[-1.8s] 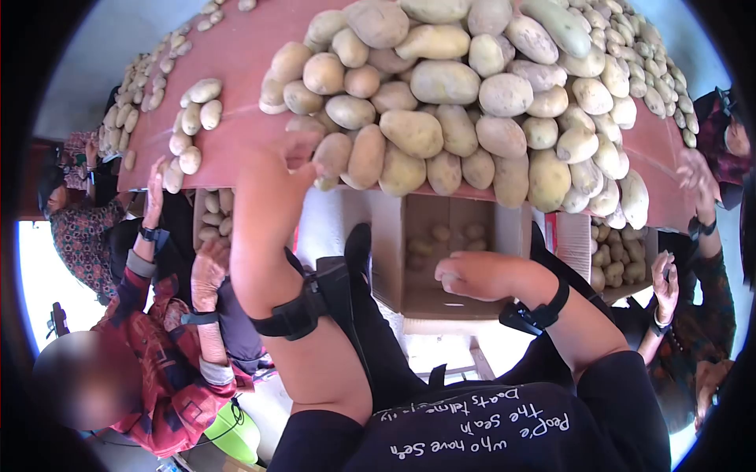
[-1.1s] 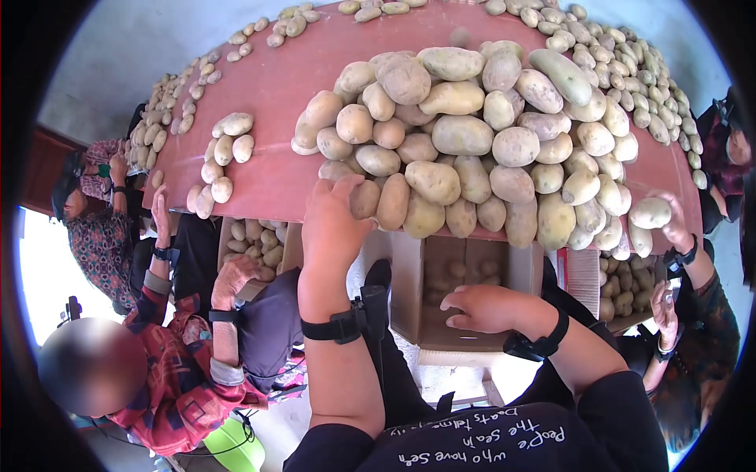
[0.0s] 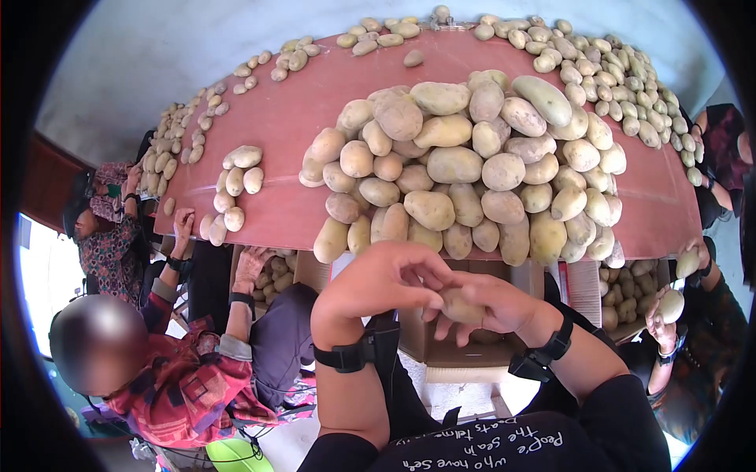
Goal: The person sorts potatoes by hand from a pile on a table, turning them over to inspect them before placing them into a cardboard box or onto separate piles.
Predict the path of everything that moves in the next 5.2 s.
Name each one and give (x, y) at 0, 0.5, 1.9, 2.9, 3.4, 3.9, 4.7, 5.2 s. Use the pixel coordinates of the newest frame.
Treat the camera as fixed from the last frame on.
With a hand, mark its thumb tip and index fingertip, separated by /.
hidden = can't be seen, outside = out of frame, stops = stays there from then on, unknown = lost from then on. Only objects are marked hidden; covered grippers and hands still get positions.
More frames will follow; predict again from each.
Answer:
oval tan potato: (463, 307) (465, 319) hidden hidden (481, 299) hidden hidden hidden
small round tan potato: (343, 208) (343, 208) (330, 213) (305, 203) (312, 208) stops
round beige potato: (503, 171) (503, 171) (503, 171) (503, 171) (503, 171) (503, 171) (501, 176) (515, 221)
left hand: (431, 299)/(437, 275) (356, 218)/(323, 190) (338, 221)/(323, 204) (322, 214)/(303, 189) (472, 268)/(471, 212) (496, 226)/(492, 184) (516, 195)/(489, 163) (517, 214)/(531, 200)
right hand: (464, 284)/(425, 293) (456, 317)/(452, 314) (466, 337)/(463, 325) (458, 338)/(451, 326) (472, 312)/(461, 309) (500, 289)/(495, 280) (536, 199)/(537, 167) (542, 228)/(536, 185)

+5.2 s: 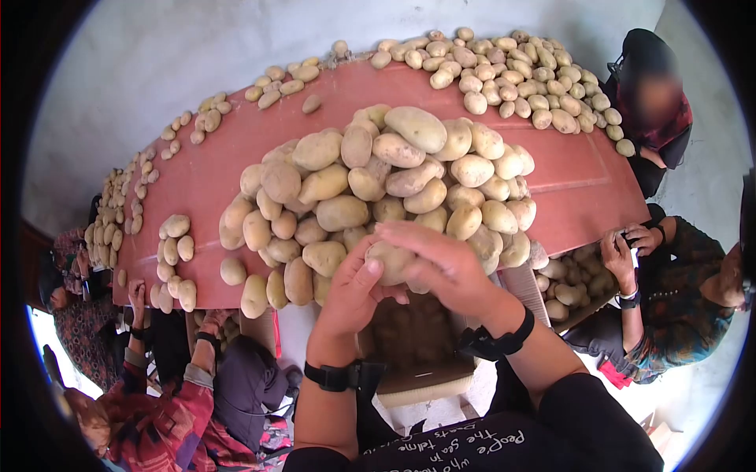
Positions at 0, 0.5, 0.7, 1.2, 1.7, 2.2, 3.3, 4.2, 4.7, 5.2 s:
round beige potato: (387, 262) (391, 339) (385, 349) hidden hidden hidden hidden hidden hidden hidden
oval brown potato: hidden (388, 241) (388, 240) (390, 242) (362, 288) (365, 284) hidden hidden hidden hidden
oval yellow potato: (464, 223) (464, 223) (464, 223) (464, 223) (462, 220) (459, 217) (416, 286) (384, 261) (382, 264) (375, 260)
left hand: (376, 261)/(400, 239) (393, 358)/(402, 334) (389, 358)/(392, 338) (398, 311)/(405, 283) (336, 291)/(371, 252) (323, 274)/(378, 256) (400, 301)/(434, 297) (414, 275)/(335, 208) (406, 275)/(396, 261) (399, 274)/(378, 227)
right hand: (408, 267)/(394, 228) (407, 256)/(395, 238) (403, 258)/(391, 236) (387, 260)/(395, 223) (467, 236)/(448, 221) (462, 234)/(458, 204) (421, 306)/(399, 274) (435, 253)/(438, 188) (434, 260)/(431, 235) (431, 259)/(428, 237)

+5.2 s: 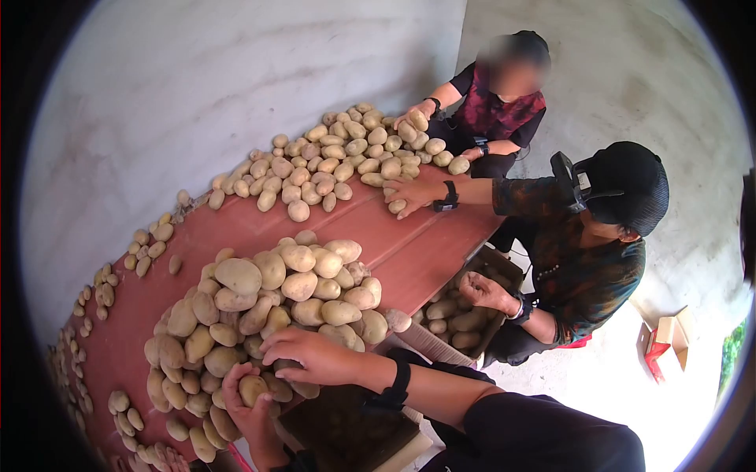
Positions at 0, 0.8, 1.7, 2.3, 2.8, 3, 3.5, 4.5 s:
oval yellow potato: (253, 391) (237, 397) (200, 431) (210, 425) (243, 379) (246, 364) (277, 435) (286, 441)
left hand: (269, 396)/(240, 366) (254, 399)/(219, 369) (195, 421)/(195, 416) (211, 432)/(201, 401) (208, 428)/(183, 387) (220, 427)/(182, 383) (212, 417)/(174, 389) (200, 424)/(165, 395)
right hand: (282, 377)/(271, 363) (293, 319)/(282, 307) (261, 385)/(251, 386) (246, 432)/(223, 399) (243, 394)/(235, 350) (246, 380)/(239, 331) (295, 451)/(261, 436) (306, 456)/(271, 443)

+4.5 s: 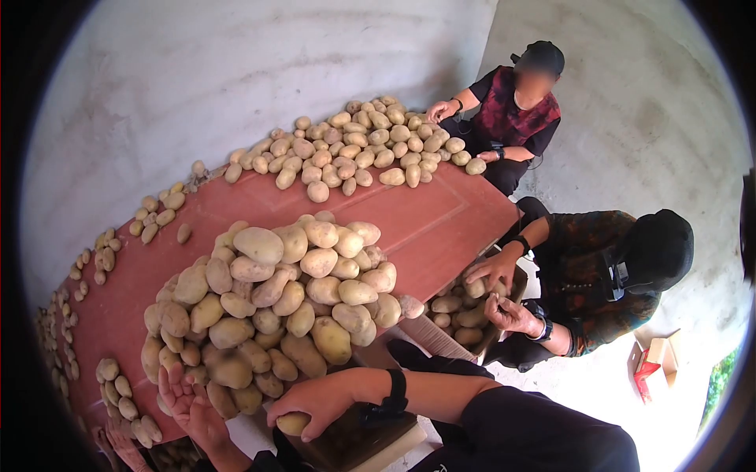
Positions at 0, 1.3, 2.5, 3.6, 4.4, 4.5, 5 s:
large long greenish potato: (259, 245) (259, 245) (259, 245) (257, 252) (212, 354) stops
left hand: (199, 399)/(164, 365) (145, 426)/(124, 413) (290, 360)/(281, 326) (278, 355)/(264, 315) (193, 364)/(211, 325) (194, 366)/(213, 326) (200, 365)/(221, 325)
right hand: (311, 439)/(275, 424) (323, 443)/(320, 437) (278, 277)/(263, 238) (261, 274)/(263, 233) (321, 242)/(323, 208) (327, 243)/(328, 210) (326, 244)/(327, 213)

